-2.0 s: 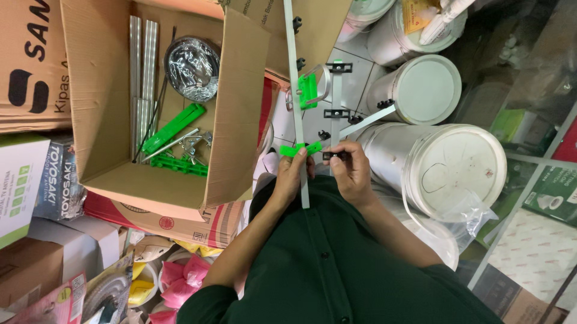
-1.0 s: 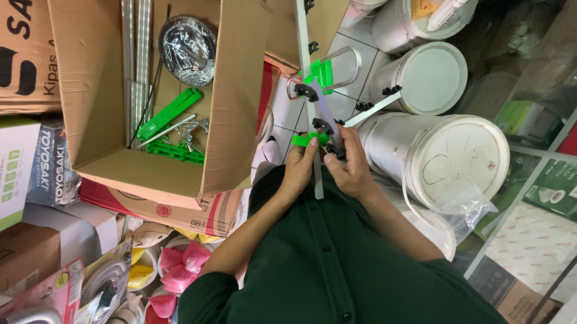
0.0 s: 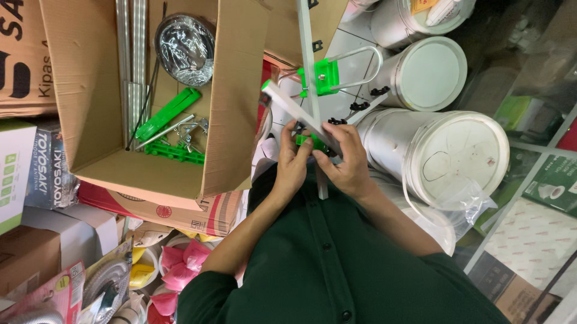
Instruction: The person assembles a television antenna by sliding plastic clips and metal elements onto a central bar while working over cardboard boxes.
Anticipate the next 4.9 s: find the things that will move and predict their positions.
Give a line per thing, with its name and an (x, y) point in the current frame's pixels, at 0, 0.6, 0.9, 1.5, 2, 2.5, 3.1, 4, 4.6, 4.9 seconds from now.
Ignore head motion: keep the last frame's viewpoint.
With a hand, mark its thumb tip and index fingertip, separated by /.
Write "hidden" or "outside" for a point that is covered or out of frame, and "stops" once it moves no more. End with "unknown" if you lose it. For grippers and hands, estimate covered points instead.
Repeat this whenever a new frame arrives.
antenna boom with green brackets and metal loop: (310, 79) (313, 78) (311, 77) (323, 76) (326, 75) (324, 73) stops
short metal bar with black clips and green cap: (300, 116) (293, 129) (295, 128) (284, 145) (261, 129) (262, 126) (261, 130) (264, 129) (259, 126) (260, 119)
left hand: (308, 140)/(303, 124) (309, 132)/(318, 135) (306, 131)/(318, 136) (315, 158)/(317, 146) (285, 132)/(289, 127) (292, 130)/(290, 123) (295, 132)/(294, 130) (297, 131)/(294, 128) (290, 128)/(285, 124) (290, 123)/(288, 122)
right hand: (316, 152)/(327, 124) (340, 158)/(351, 139) (351, 136)/(335, 135) (352, 131)/(339, 131) (354, 128)/(338, 128) (352, 127)/(337, 128) stops

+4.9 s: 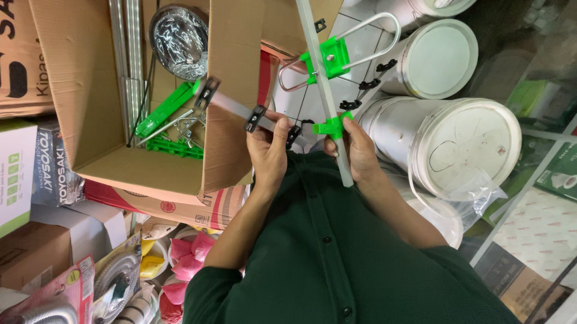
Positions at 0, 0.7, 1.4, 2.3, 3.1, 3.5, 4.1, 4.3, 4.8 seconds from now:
antenna boom with green brackets and metal loop: (318, 61) (315, 62) (305, 65) (306, 66) (332, 54) (344, 41) (355, 44) (354, 43) (353, 49)
short metal bar with black clips and green cap: (252, 116) (253, 127) (243, 143) (241, 138) (272, 137) (277, 134) (305, 122) stops
left hand: (283, 119)/(281, 118) (279, 129)/(270, 123) (270, 136)/(267, 134) (268, 135)/(270, 124) (304, 131)/(306, 122) (310, 127)/(313, 117) (326, 120)/(331, 108) (324, 118)/(330, 106) (321, 121)/(327, 111)
right hand: (348, 118)/(332, 123) (345, 119)/(330, 123) (336, 121)/(323, 122) (321, 138)/(326, 123) (361, 125)/(352, 118) (373, 119)/(372, 99) (381, 111)/(384, 92) (378, 109)/(383, 90) (374, 113)/(379, 97)

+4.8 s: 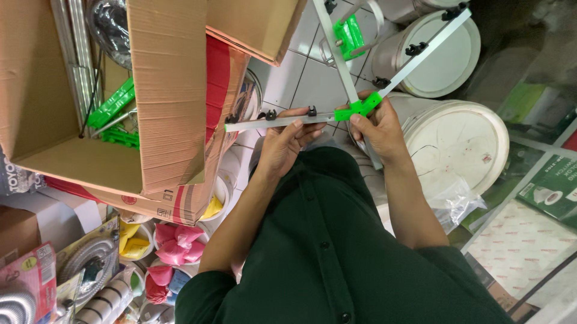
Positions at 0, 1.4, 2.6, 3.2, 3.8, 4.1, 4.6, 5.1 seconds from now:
short metal bar with black clips and green cap: (279, 121) (276, 119) (273, 114) (273, 110) stops
left hand: (298, 121)/(306, 110) (301, 119)/(306, 108) (303, 111)/(308, 104) (304, 109)/(308, 103) (310, 111)/(312, 101) (301, 110)/(309, 103) stops
right hand: (354, 115)/(361, 98) (355, 115)/(357, 99) (357, 110)/(358, 97) (356, 111)/(353, 100) (359, 109)/(351, 105) (360, 109)/(346, 106) (361, 108)/(352, 100) (355, 109)/(355, 96)

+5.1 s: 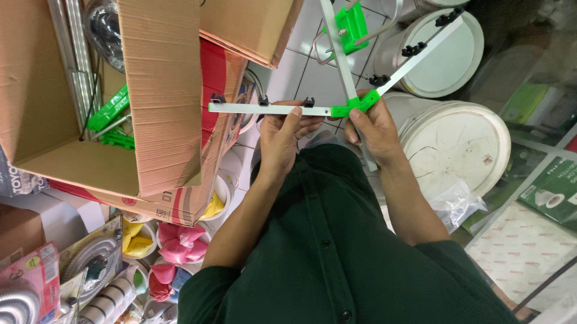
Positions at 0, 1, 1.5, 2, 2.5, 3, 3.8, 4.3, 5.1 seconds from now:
antenna boom with green brackets and metal loop: (334, 37) (332, 36) (356, 31) (350, 31) (351, 32) (355, 26) (347, 29) (343, 26) (341, 29)
short metal bar with black clips and green cap: (270, 110) (284, 81) (348, 59) (363, 41) (373, 48) (345, 46) (378, 45) (349, 38) (364, 35)
left hand: (296, 108)/(300, 105) (326, 100)/(317, 89) (363, 100)/(353, 83) (383, 89)/(370, 75) (382, 94)/(368, 75) (373, 88)/(364, 74) (378, 91)/(365, 73) (367, 88)/(356, 71) (368, 88)/(356, 69)
right hand: (354, 109)/(354, 96) (358, 107)/(355, 93) (363, 121)/(372, 85) (366, 118)/(371, 90) (354, 111)/(368, 98) (359, 109)/(370, 84) (356, 107)/(364, 95) (355, 108)/(364, 82) (349, 112)/(357, 87)

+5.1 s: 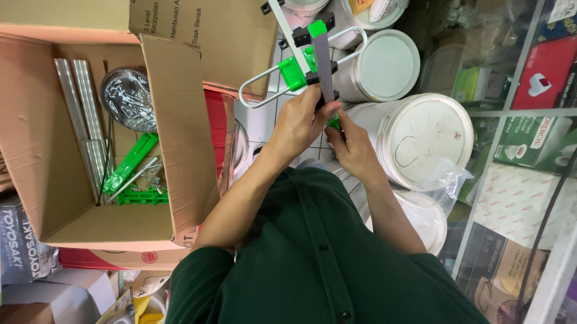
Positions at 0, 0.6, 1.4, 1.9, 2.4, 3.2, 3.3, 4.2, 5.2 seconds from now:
antenna boom with green brackets and metal loop: (304, 67) (301, 64) (295, 63) (286, 70) (292, 71) (285, 70) (286, 70) (278, 69) (280, 70)
short metal bar with black clips and green cap: (324, 66) (313, 59) (290, 79) (295, 72) (260, 91) (347, 131) (351, 132) (399, 129) (368, 99)
left hand: (339, 105)/(325, 92) (335, 99)/(323, 90) (325, 110)/(314, 94) (320, 112)/(308, 94) (299, 115)/(297, 107) (330, 158)/(327, 147) (335, 163)/(330, 149) (292, 124)/(308, 125) (295, 121)/(308, 122)
right hand: (329, 130)/(330, 108) (329, 129)/(334, 101) (328, 122)/(322, 111) (310, 137)/(313, 108) (306, 137)/(314, 113) (334, 134)/(309, 114) (329, 127)/(309, 113) (383, 114)/(359, 125) (323, 110)/(324, 98)

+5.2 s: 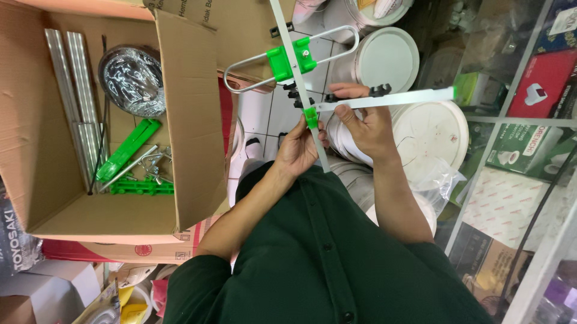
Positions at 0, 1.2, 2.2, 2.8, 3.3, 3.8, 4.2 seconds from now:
antenna boom with green brackets and metal loop: (291, 59) (298, 60) (301, 66) (293, 66) stops
short metal bar with black clips and green cap: (386, 100) (376, 101) (357, 76) (361, 62) (345, 51) (337, 59) (383, 80)
right hand: (337, 107)/(340, 94) (332, 107)/(334, 100) (325, 104)/(326, 96) (333, 95)/(326, 93) (319, 95)/(320, 91) (313, 105)/(316, 94) (335, 109)/(338, 95)

